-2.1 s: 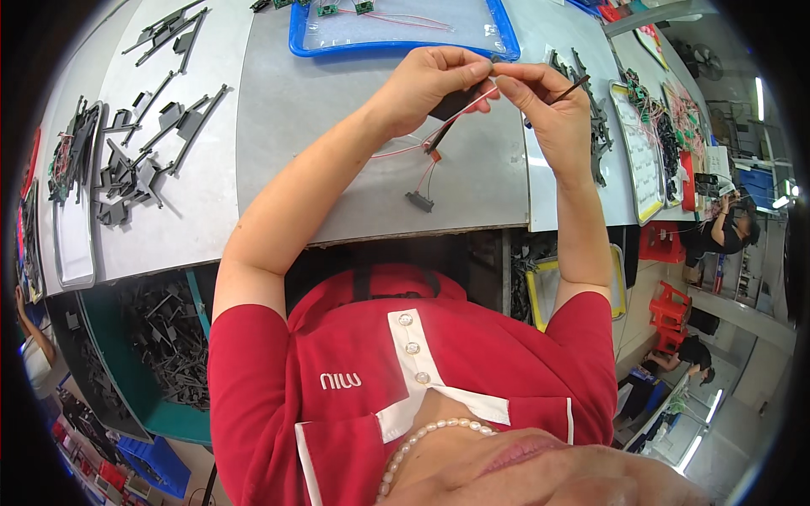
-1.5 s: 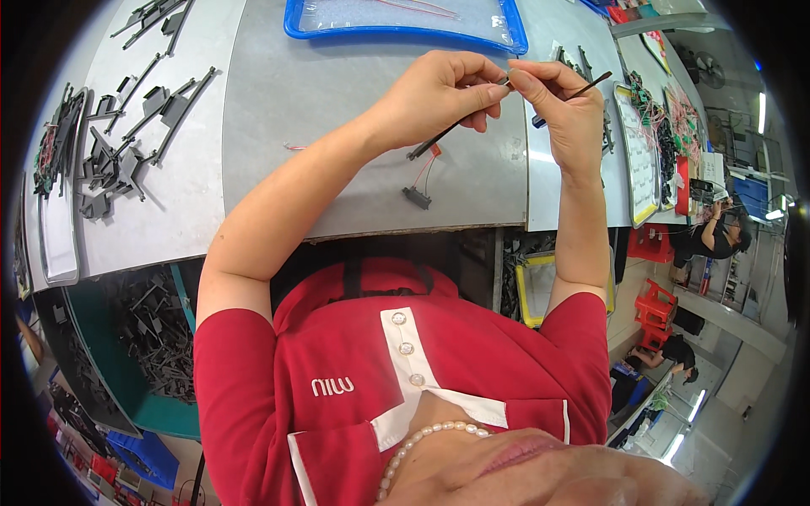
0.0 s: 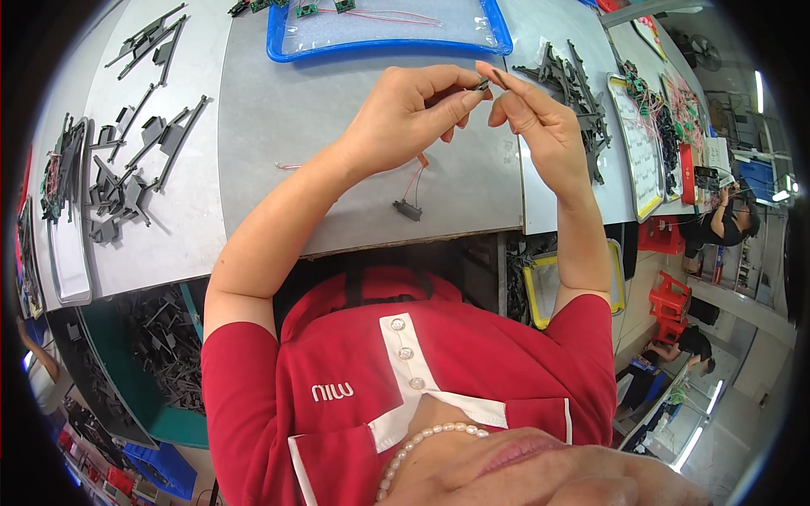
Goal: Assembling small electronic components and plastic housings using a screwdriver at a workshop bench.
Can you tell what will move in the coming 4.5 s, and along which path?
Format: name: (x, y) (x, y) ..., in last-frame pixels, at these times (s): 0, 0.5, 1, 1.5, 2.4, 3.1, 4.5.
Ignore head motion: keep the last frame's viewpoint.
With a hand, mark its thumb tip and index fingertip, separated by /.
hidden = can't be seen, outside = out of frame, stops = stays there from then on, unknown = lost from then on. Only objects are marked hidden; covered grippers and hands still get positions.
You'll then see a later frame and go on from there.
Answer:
black plastic housing with long rod: (445, 96) (444, 97) (443, 95) (443, 91) (441, 98) (438, 99) (424, 92)
small blue-handled screwdriver: (521, 99) (515, 106) (512, 105) (511, 104) (514, 109) (518, 120) (519, 118)
small circuit board with red and white wires: (420, 161) (421, 160) (419, 159) (419, 157) (420, 159) (425, 156) (411, 143)
right hand: (508, 97)/(486, 67) (498, 99)/(483, 66) (497, 97)/(480, 63) (495, 98)/(479, 60) (504, 106)/(485, 68) stops

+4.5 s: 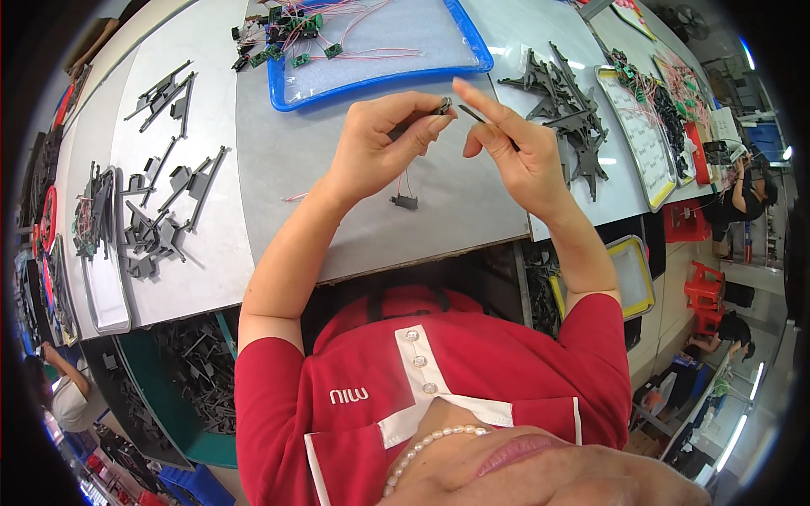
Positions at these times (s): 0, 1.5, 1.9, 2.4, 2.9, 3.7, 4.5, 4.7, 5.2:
black plastic housing with long rod: (408, 124) (448, 136) (449, 134) (453, 139) (456, 138) (410, 178) (425, 147) (426, 149) (428, 153)
small blue-handled screwdriver: (494, 132) (499, 173) (509, 178) (508, 148) (510, 152) (502, 131) (512, 158) (504, 168) (497, 178)
small circuit board with red and white wires: (404, 171) (350, 161) (353, 131) (343, 109) (331, 111) (386, 188) (368, 203) (370, 205) (372, 212)
left hand: (440, 122)/(449, 111) (458, 143)/(453, 129) (456, 139)/(448, 127) (453, 142)/(449, 128) (448, 142)/(452, 126) (454, 152)/(460, 152) (436, 158)/(431, 162) (438, 162)/(435, 166) (442, 165)/(431, 172)
right hand: (479, 129)/(455, 92) (485, 153)/(461, 131) (486, 150)/(459, 133) (480, 145)/(462, 134) (481, 146)/(466, 134) (472, 136)/(458, 126) (480, 142)/(476, 127) (470, 159)/(460, 151) (479, 162)/(461, 160)

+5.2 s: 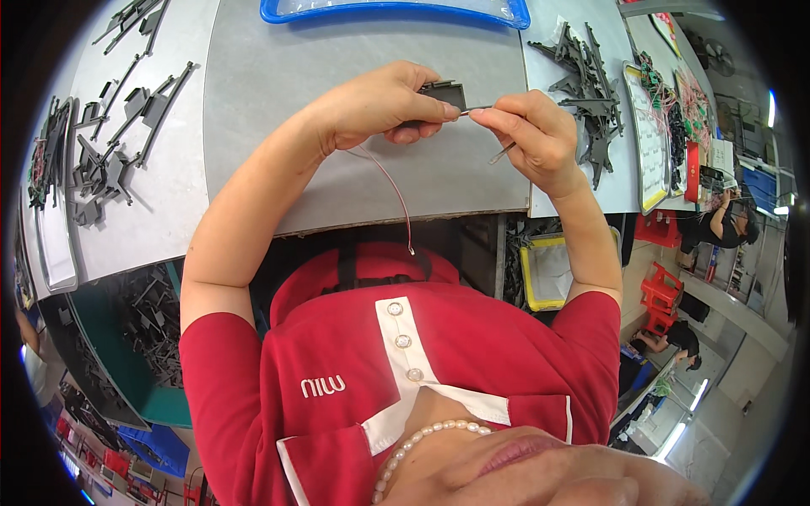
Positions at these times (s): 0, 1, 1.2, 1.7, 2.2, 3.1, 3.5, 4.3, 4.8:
black plastic housing with long rod: (443, 97) (445, 102) (444, 98) (441, 90) (443, 93) (438, 84) (442, 72) (446, 74) (448, 79)
small blue-handled screwdriver: (516, 143) (519, 140) (516, 144) (498, 138) (517, 136) (506, 139) stops
small circuit board with red and white wires: (362, 154) (364, 150) (364, 151) (366, 153) (367, 153) (367, 148) (384, 148) (383, 156) (376, 158)
left hand: (461, 114)/(444, 119) (468, 105)/(461, 117) (467, 121)/(457, 120) (463, 112)/(448, 112) (452, 117)/(448, 114) (462, 104)/(442, 108) (458, 88)/(450, 89) (452, 90)/(449, 82) (450, 86)/(454, 73)
right hand: (497, 120)/(482, 114) (505, 119)/(485, 110) (501, 119)/(481, 113) (491, 115)/(478, 103) (484, 119)/(478, 107) (491, 122)/(476, 108) (501, 112)/(476, 94) (492, 112)/(465, 91) (487, 112)/(462, 100)

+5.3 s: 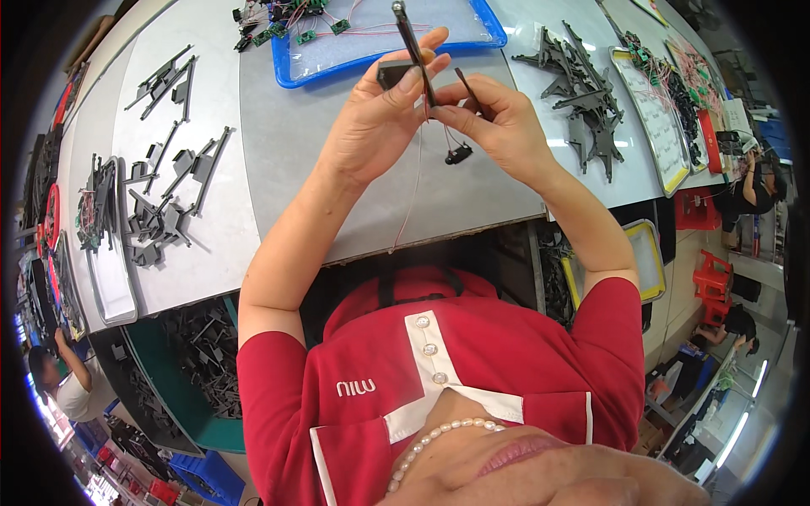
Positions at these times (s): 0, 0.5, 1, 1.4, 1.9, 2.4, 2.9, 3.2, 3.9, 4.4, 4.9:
black plastic housing with long rod: (405, 68) (431, 70) (428, 76) (372, 149) (376, 223) (394, 232) (393, 224) (389, 218) (379, 218) (375, 147) (421, 138)
small blue-handled screwdriver: (478, 101) (516, 100) (517, 90) (432, 99) (365, 155) (407, 166) (436, 105) (420, 115) (351, 135) (506, 96) (520, 97)
small circuit board with red and white wires: (437, 133) (412, 149) (432, 120) (418, 142) (434, 177) (453, 202) (450, 197) (444, 202) (446, 218) (406, 216) (435, 201)
left hand: (411, 73)/(428, 52) (434, 106)/(401, 54) (404, 81)/(398, 25) (389, 158)/(387, 133) (409, 234)/(416, 218) (410, 251)/(420, 237) (410, 236)/(416, 224) (409, 225)/(413, 215) (402, 214)/(404, 201) (378, 130)/(384, 110) (437, 98)/(449, 92)
right hand: (445, 110)/(436, 91) (490, 94)/(486, 93) (483, 94)/(479, 88) (396, 111)/(396, 128) (375, 189)/(375, 173) (427, 185)/(414, 171) (419, 138)/(413, 119) (412, 153)/(414, 136) (351, 160)/(356, 148) (461, 116)/(453, 98) (478, 102)/(479, 92)

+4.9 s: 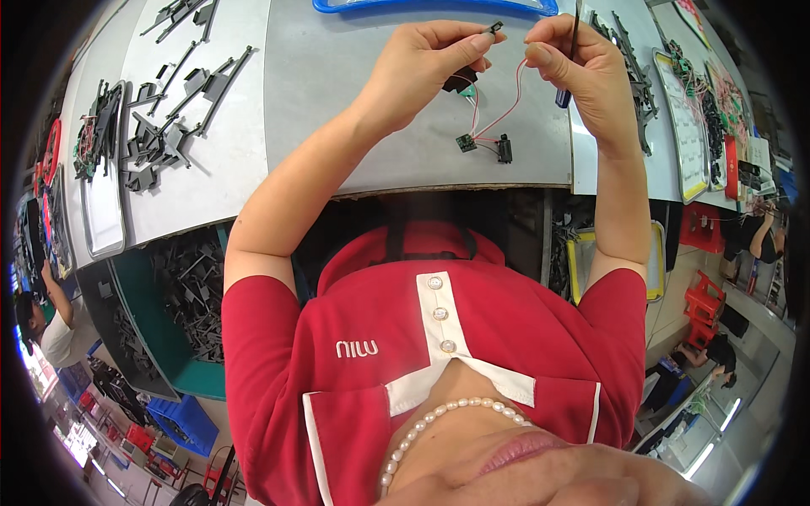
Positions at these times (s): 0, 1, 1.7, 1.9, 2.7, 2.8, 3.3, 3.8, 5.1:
black plastic housing with long rod: (461, 76) (473, 63) (485, 78) (493, 87) (497, 85) (495, 82) (497, 81) (488, 83) (491, 84)
small blue-handled screwdriver: (571, 57) (561, 71) (540, 100) (567, 92) (571, 93) (572, 92) (576, 98) (575, 96) (558, 94)
small circuit board with red and white wires: (466, 143) (470, 136) (453, 161) (459, 171) (473, 172) (467, 170) stops
left hand: (486, 39)/(497, 39) (488, 39)/(498, 32) (496, 57)/(509, 49) (505, 69)/(524, 62) (509, 82)/(523, 72) (508, 82)/(521, 72) (505, 74)/(520, 67) (503, 73)/(515, 74) (501, 79)/(509, 75)
right hand: (528, 51)/(529, 44) (521, 78)/(513, 62) (488, 113)/(492, 93) (508, 78)/(523, 62) (515, 79)/(531, 65) (515, 78)/(530, 63) (519, 78)/(532, 64) (520, 78)/(530, 65) (518, 77)/(530, 76)

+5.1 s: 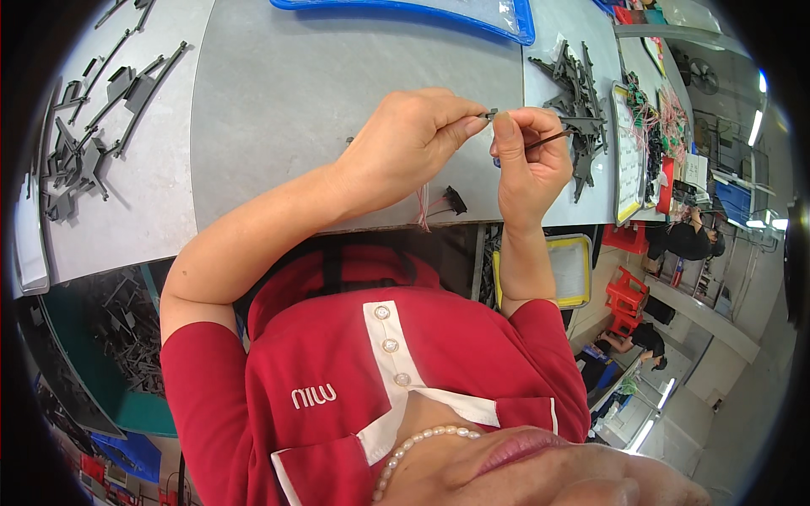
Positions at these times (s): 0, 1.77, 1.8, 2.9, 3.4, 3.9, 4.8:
black plastic housing with long rod: (462, 124) (459, 110) (460, 109) (459, 105) (459, 117) (455, 110) (451, 122)
small blue-handled screwdriver: (533, 145) (516, 140) (515, 144) (515, 148) (516, 157) (540, 153) (521, 142)
small circuit board with red and white wires: (421, 224) (414, 218) (413, 217) (413, 210) (415, 206) (409, 192) (410, 222)
right hand: (494, 121)/(506, 121) (517, 116)/(499, 83) (514, 122)/(498, 86) (499, 135)/(492, 94) (493, 143)/(489, 101) (501, 144)/(499, 111) (501, 125)/(482, 115)

